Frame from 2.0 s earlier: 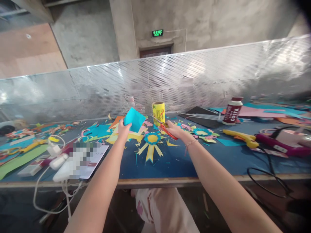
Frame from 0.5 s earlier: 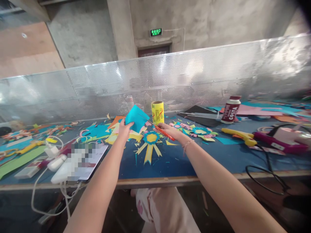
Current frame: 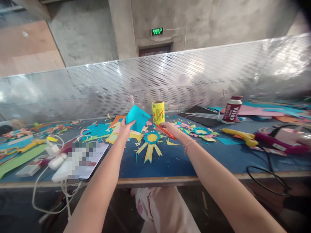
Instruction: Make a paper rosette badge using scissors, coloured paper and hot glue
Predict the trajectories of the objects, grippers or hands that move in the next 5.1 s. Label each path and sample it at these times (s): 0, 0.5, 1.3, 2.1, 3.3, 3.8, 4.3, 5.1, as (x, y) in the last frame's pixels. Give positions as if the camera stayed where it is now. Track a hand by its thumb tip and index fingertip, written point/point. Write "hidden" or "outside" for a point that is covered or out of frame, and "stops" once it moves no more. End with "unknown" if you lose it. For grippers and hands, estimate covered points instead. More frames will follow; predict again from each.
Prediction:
blue paper sheet: (138, 118) (141, 121) (143, 122) (144, 125) (146, 129) (146, 130) (138, 131) (125, 132)
small blue paper strip: hidden hidden hidden hidden hidden hidden (151, 136) (146, 127)
left hand: (135, 120)/(131, 117) (139, 122)/(135, 118) (142, 124)/(137, 119) (145, 126)/(142, 121) (147, 131)/(146, 123) (147, 130)/(145, 122) unknown

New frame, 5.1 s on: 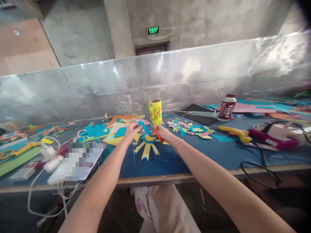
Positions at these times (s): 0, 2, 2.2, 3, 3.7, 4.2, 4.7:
red and yellow scissors: (156, 131) (166, 118) (165, 119) (164, 117) (164, 119) hidden hidden
left hand: (143, 126)/(141, 127) (141, 134)/(141, 129) (145, 126)/(145, 125) (154, 128)/(152, 132) (153, 128)/(152, 131) (156, 133)/(155, 137) (143, 120)/(144, 125)
right hand: (150, 134)/(153, 131) (164, 111)/(155, 118) (163, 112)/(155, 118) (160, 116)/(158, 117) (156, 117)/(159, 119) unknown

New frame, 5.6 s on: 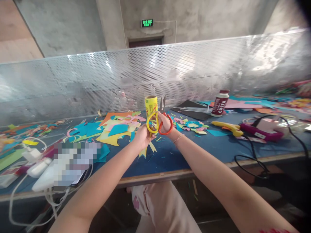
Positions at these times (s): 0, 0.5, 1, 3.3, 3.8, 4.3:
red and yellow scissors: (160, 119) (162, 117) (168, 115) (159, 127) (164, 126) (166, 135)
left hand: (151, 124)/(151, 124) (145, 118)/(145, 125) (146, 117)/(146, 123) unknown
right hand: (156, 109)/(151, 115) (163, 107)/(153, 116) (168, 108)/(160, 120) (153, 127)/(155, 108) (161, 125)/(163, 116) (161, 132)/(159, 122)

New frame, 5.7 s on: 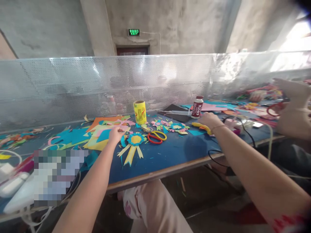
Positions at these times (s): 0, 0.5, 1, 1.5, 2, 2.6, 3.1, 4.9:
yellow hot glue gun: hidden hidden (161, 110) (146, 124) stops
small blue paper strip: (123, 139) (126, 136) (131, 136) (132, 138) (131, 137) (131, 135) (131, 135) hidden
left hand: (124, 133)/(123, 132) (127, 126)/(125, 126) (131, 130)/(130, 130) (132, 133)/(128, 132) (131, 133)/(127, 130) (131, 131)/(129, 129) (131, 130)/(129, 129) unknown

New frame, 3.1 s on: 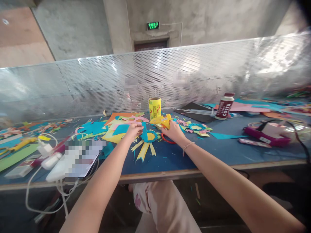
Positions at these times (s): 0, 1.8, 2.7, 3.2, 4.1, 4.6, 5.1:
yellow hot glue gun: (162, 120) (161, 121) (163, 120) (169, 114) (160, 119) (164, 116) (164, 116)
small blue paper strip: (145, 131) hidden (145, 131) (144, 126) (150, 127) (156, 127) (156, 128)
right hand: (162, 127)/(166, 126) (162, 127)/(165, 127) (162, 126)/(166, 124) (164, 125)/(170, 120) (156, 130)/(162, 124) (158, 126)/(165, 123) (159, 126)/(165, 122)

